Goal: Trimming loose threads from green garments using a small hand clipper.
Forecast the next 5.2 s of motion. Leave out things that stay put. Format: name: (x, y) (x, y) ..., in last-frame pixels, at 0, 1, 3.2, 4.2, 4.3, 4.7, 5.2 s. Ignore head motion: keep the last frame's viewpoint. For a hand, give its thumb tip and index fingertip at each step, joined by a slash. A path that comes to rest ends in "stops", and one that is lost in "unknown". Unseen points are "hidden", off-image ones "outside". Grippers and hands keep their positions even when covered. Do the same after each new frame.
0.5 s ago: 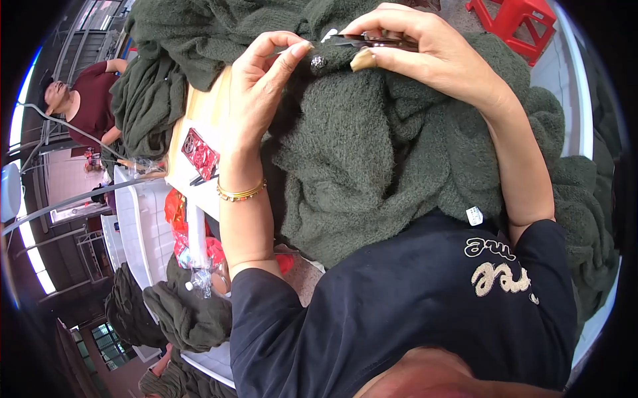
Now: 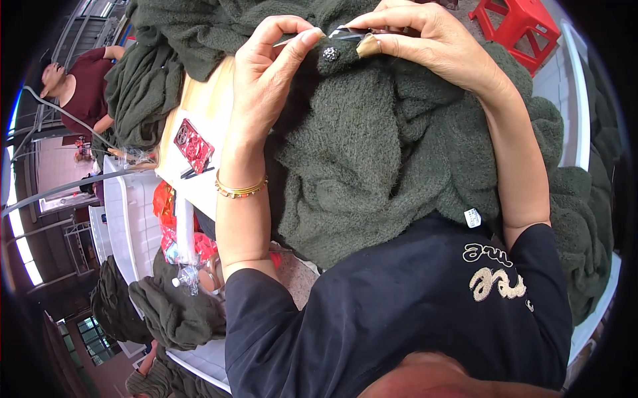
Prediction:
small black thread clipper: (371, 35) (386, 51) (420, 42) (367, 50) (366, 55) (373, 51) (472, 42)
green knit cardigan with sparkly buttons: (369, 144) (372, 153) (366, 147) (378, 160) (376, 163) (376, 153) (363, 129)
left hand: (314, 37)/(316, 29) (311, 28)/(320, 24) (325, 66)/(333, 45) (305, 39)/(301, 27) (306, 39)/(303, 27) (318, 33)/(318, 26) (318, 64)/(297, 43)
right hand: (377, 43)/(355, 27) (385, 64)/(367, 52) (415, 50)/(405, 35) (368, 58)/(341, 36) (368, 63)/(340, 40) (375, 63)/(348, 48) (451, 51)/(436, 11)

